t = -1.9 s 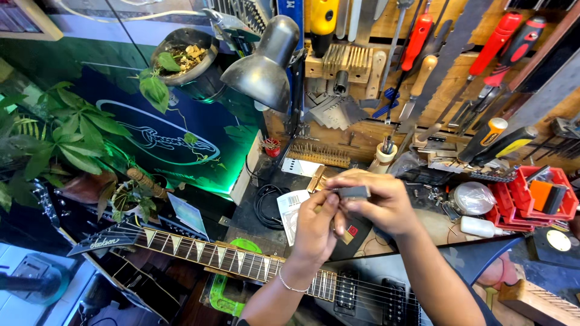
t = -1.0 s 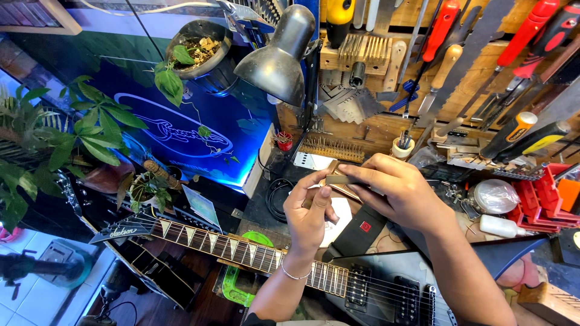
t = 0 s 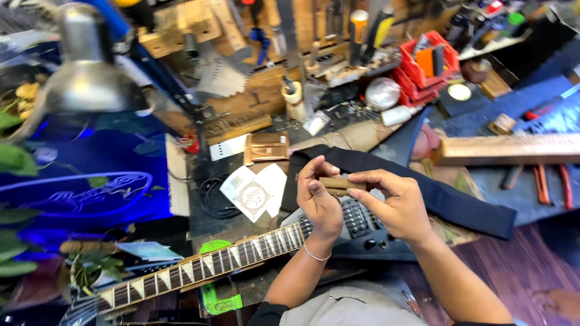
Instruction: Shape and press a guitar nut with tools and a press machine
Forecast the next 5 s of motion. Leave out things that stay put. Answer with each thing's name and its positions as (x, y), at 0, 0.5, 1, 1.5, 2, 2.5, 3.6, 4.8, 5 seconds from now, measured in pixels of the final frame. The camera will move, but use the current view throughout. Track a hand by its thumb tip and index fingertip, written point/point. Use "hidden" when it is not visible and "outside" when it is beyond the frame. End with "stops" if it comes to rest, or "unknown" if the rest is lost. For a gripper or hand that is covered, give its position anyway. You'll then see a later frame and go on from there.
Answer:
small dark wooden block: (343, 184) (448, 205) (517, 267) outside outside outside outside outside outside
left hand: (307, 181)/(320, 158) (438, 199)/(434, 184) (514, 271)/(526, 236) outside outside outside outside outside outside
right hand: (354, 192)/(352, 179) (455, 212)/(462, 203) (524, 282)/(538, 273) outside outside outside outside outside outside

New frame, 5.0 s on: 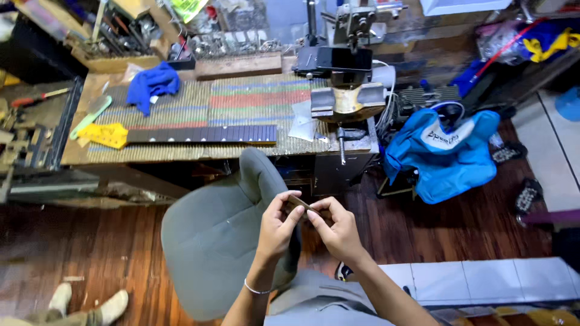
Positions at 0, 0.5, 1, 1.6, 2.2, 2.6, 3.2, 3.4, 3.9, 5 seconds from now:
small dark wooden block: (302, 204) (330, 146) (277, 106) (288, 100) (301, 93) (350, 71) (390, 70) (386, 61) (360, 72) (383, 70)
black smartphone with charging cable: (343, 60) (343, 60) (343, 60) (334, 61) (373, 64) (408, 64) (445, 54) (436, 50) (442, 42) (479, 113)
left hand: (299, 207)/(298, 193) (326, 150)/(317, 144) (280, 101)/(273, 99) (280, 94)/(278, 94) (297, 95)/(298, 92) (348, 70)/(349, 70) (389, 68)/(391, 66) (390, 57)/(388, 52) (365, 74)/(361, 67) (388, 71)/(385, 66)
right hand: (309, 213)/(309, 208) (340, 150)/(341, 158) (325, 110)/(322, 111) (354, 73)/(360, 67) (381, 77)/(383, 48) (408, 82)/(427, 48) (433, 69)/(473, 38) (425, 67)/(464, 32) (428, 58)/(468, 29) (470, 101)/(485, 113)

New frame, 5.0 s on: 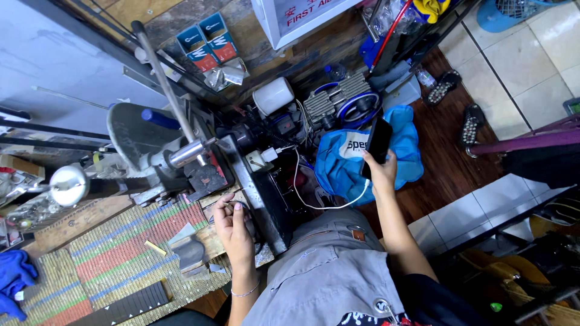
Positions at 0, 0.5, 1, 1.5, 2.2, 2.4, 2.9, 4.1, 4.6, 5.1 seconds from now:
small dark wooden block: (230, 207) (247, 196) (251, 200) (251, 205) (247, 208) (253, 214) (224, 212) (203, 193) hidden hidden
black smartphone with charging cable: (377, 147) (384, 161) (355, 175) (351, 167) (351, 167) (351, 167) (351, 167) hidden hidden hidden
left hand: (236, 205)/(232, 197) (254, 193)/(249, 184) (259, 198)/(256, 190) (259, 203)/(256, 195) (236, 212)/(243, 204) (247, 216)/(250, 211) (217, 222)/(210, 210) (203, 189)/(199, 177) (200, 188)/(195, 176) (195, 186)/(186, 171)
right hand: (359, 147)/(383, 145) (371, 155)/(389, 168) (358, 178)/(356, 177) (351, 176)/(348, 176) (329, 159)/(326, 154) (268, 215)/(259, 203) (235, 212)/(231, 208) (204, 196)/(197, 186) (206, 211)/(194, 179) (197, 211)/(188, 172)

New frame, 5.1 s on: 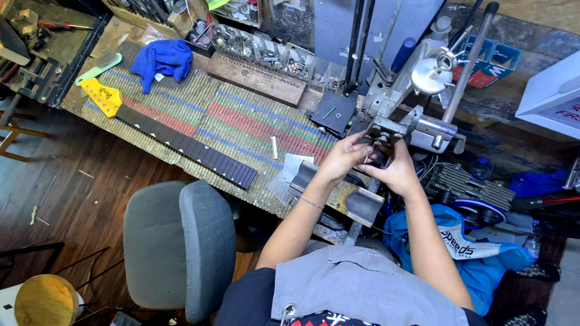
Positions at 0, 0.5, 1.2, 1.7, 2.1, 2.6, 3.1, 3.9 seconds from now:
left hand: (373, 149)/(369, 132) (366, 136)/(372, 131) (365, 135)/(370, 132) (370, 132)/(378, 128) (373, 137)/(378, 129) (364, 152)/(370, 132) (364, 153)/(368, 122) (364, 133)/(363, 136)
right hand: (360, 167)/(383, 137) (360, 154)/(369, 144) (360, 153)/(376, 137) (383, 144)/(381, 145) (379, 139)/(375, 148) (383, 141)/(372, 147) (381, 145)/(372, 150) (378, 142)/(374, 139)

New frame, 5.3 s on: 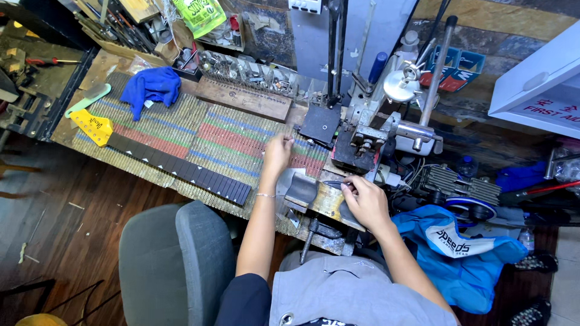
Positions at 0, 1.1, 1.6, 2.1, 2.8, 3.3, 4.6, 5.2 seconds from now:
left hand: (294, 143)/(292, 143) (325, 126)/(326, 126) (322, 129)/(322, 127) (317, 130)/(318, 130) (286, 77)/(286, 76) (287, 76)/(279, 74) (354, 154)/(351, 140) (271, 178)/(269, 169)

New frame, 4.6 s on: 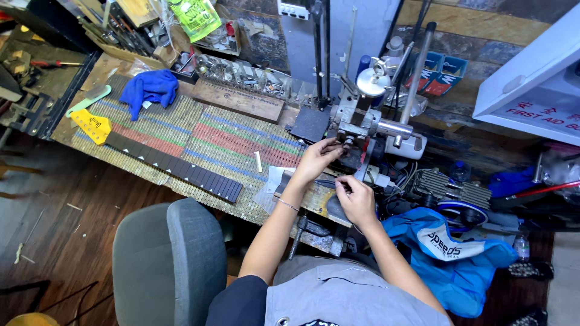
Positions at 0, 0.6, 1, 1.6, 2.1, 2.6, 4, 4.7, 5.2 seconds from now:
black square jig box: (310, 124) (310, 124) (310, 124) (309, 126) (305, 136) (297, 132) (292, 133) stops
left hand: (341, 151)/(339, 139) (261, 174)/(259, 165) (270, 177)/(263, 164) (309, 151)/(302, 145) (294, 151)/(291, 149) (292, 150)/(291, 147) (299, 158)/(293, 160) (284, 148)/(296, 167) (293, 157)/(296, 168)
right hand: (338, 183)/(335, 180) (339, 182)/(337, 181) (340, 182)/(337, 180) (339, 182)/(337, 180) (338, 183)/(336, 181) (282, 141)/(302, 111) (276, 145)/(294, 116) (279, 150)/(295, 118) (287, 152)/(297, 119)

